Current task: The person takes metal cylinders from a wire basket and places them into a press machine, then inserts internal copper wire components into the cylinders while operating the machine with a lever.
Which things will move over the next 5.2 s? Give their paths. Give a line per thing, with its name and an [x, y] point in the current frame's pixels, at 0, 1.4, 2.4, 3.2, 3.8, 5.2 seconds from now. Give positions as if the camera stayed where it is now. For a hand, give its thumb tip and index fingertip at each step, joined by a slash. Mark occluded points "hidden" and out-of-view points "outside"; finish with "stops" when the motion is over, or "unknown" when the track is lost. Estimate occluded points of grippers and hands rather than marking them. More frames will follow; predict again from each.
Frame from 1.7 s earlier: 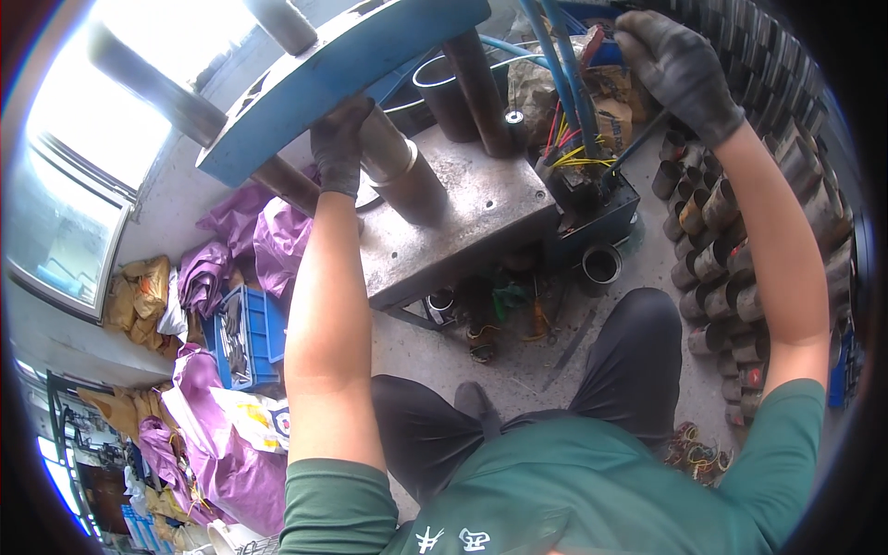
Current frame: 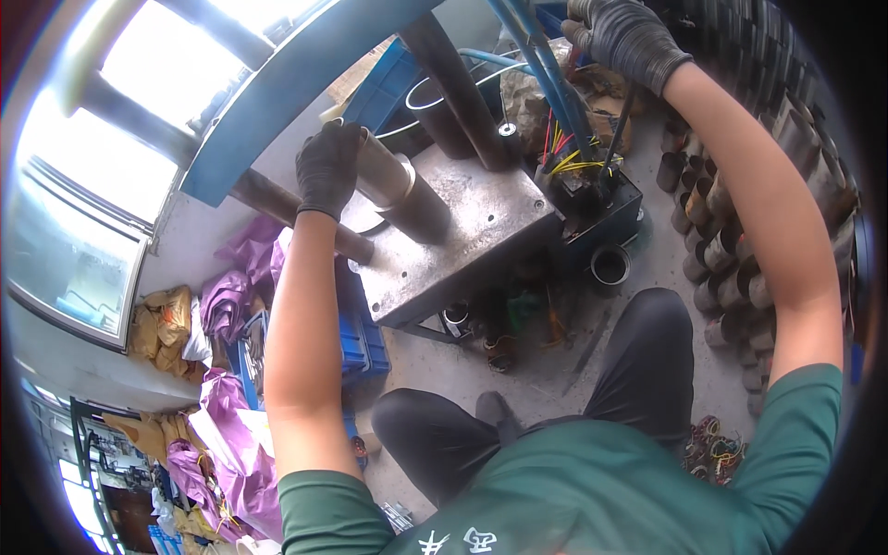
blue lever with chrome ball knob: [622, 122] [618, 223] [640, 232] stops
small thin-walled steel tube: [337, 129] [361, 258] stops
shiny steel casing with red label: [377, 169] [377, 169] [397, 217] [510, 180] [519, 178] [397, 204]
wide dark thick-walled steel sleeve: [418, 211] [418, 211] [404, 228] [448, 236] [463, 231] [438, 255]
copper-wound stator ring: hidden hidden hidden [400, 263] [382, 283] [383, 292]
left hand: [359, 142]/[352, 142] [380, 260]/[374, 256] [412, 240]/[384, 226] [405, 252]/[393, 251] [363, 272]/[365, 260] [489, 267]/[496, 267]
right hand: [560, 19]/[569, 14] [662, 217]/[652, 180] [396, 208]/[376, 191] [533, 178]/[533, 165] [533, 168]/[534, 161] [391, 203]/[384, 183]

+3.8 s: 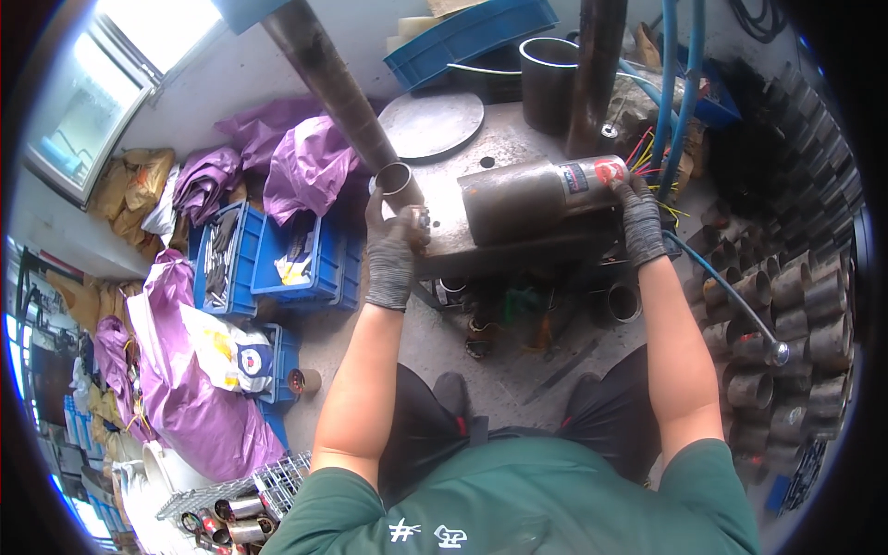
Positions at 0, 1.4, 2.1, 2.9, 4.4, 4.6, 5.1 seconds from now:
shiny steel casing with red label: [591, 180] [501, 145] [524, 141] [520, 102] hidden hidden hidden
wide dark thick-walled steel sleeve: [511, 203] [498, 220] [512, 216] [514, 195] [509, 192] [509, 192] [505, 202]
left hand: [401, 201]/[403, 187] [532, 255]/[535, 257] [542, 255]/[537, 252] [532, 244]/[533, 239] [171, 290]/[186, 281] [303, 243]/[325, 240] [521, 259]/[524, 257]
right hand: [614, 180]/[614, 174] [505, 142]/[507, 115] [506, 176]/[532, 99] [506, 150]/[540, 89] [547, 331]/[541, 318] [559, 299]/[555, 281] [476, 191]/[473, 149]

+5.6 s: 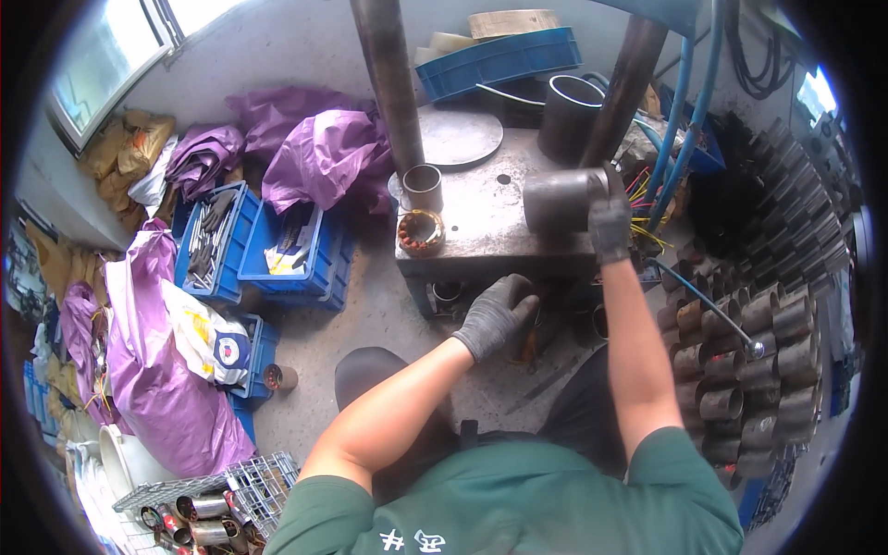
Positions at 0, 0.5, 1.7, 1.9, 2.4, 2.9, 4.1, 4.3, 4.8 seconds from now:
wide dark thick-walled steel sleeve: [562, 201] [519, 209] [516, 222] [514, 223] [504, 185] stops
narrow thick-walled steel sleeve: [609, 187] [562, 213] [586, 224] [581, 214] [591, 212] stops
copper-wound stator ring: [420, 232] [420, 232] [420, 232] [420, 232] [420, 232] [421, 228] [535, 266] [536, 269] [530, 276]
left hand: [537, 299]/[532, 286] [548, 243]/[563, 218] [554, 252]/[548, 231] [516, 225]/[512, 204] [441, 185]/[442, 176] [425, 250]/[422, 235] [505, 250]/[510, 253] [509, 255]/[513, 258] [535, 307]/[522, 281]
right hand: [595, 177]/[605, 166] [564, 199]/[564, 192] [602, 224]/[607, 192] [592, 228]/[595, 199] [615, 230]/[615, 202] [551, 284]/[545, 265] [555, 290]/[556, 247] [556, 292]/[559, 250] [565, 280]/[555, 256]

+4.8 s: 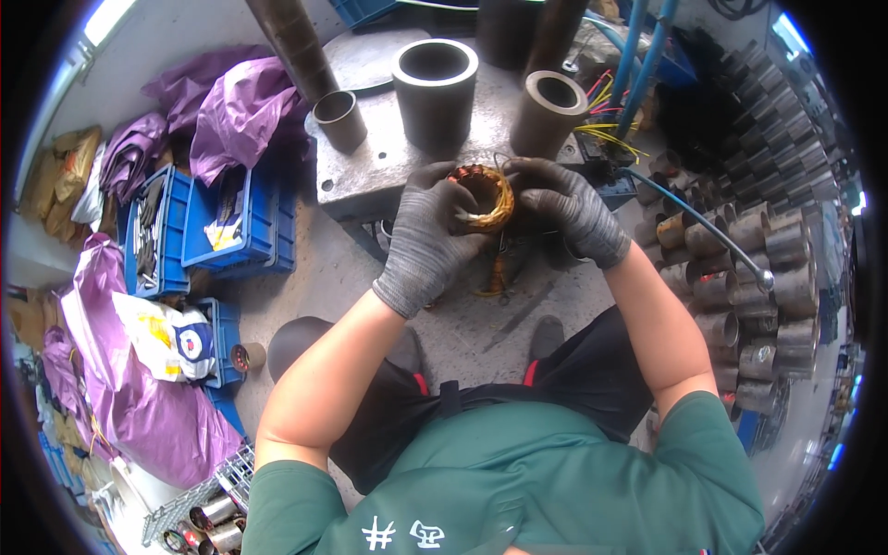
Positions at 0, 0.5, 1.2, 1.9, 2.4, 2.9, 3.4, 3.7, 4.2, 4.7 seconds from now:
copper-wound stator ring: [479, 197] [551, 220] [597, 425] [583, 443] hidden hidden hidden hidden hidden hidden
left hand: [491, 234]/[470, 204] [510, 246]/[529, 217] [446, 270]/[447, 264] [413, 290]/[413, 280] [417, 219]/[414, 212] [246, 418]/[241, 415] outside outside outside outside
right hand: [524, 197]/[508, 170] [554, 213]/[548, 186] [601, 421]/[604, 426] [591, 445]/[596, 444] [599, 431]/[604, 426] [554, 253]/[556, 251] [541, 212]/[543, 209] [556, 210]/[558, 207] [581, 210]/[582, 207] [589, 211]/[588, 208]

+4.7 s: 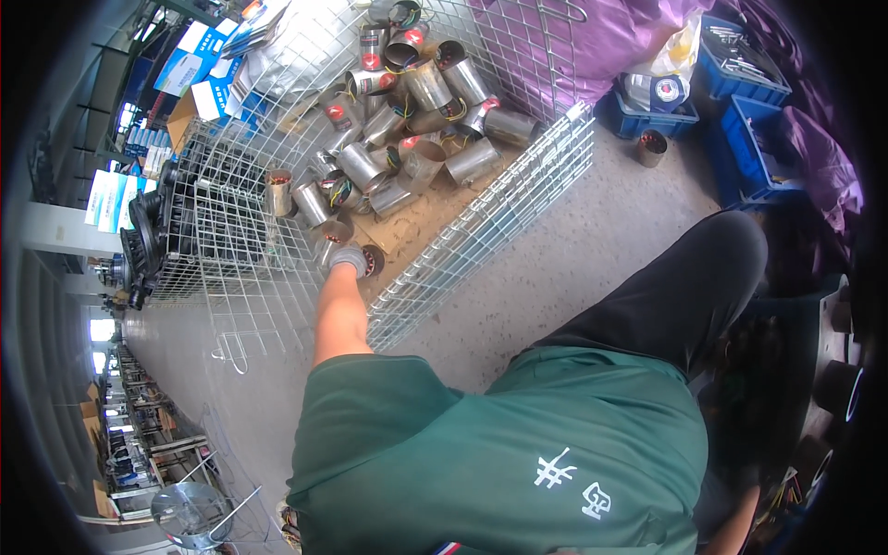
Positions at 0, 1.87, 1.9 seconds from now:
right hand: [724, 490]/[725, 489] [743, 441]/[732, 443] [742, 441]/[732, 442]

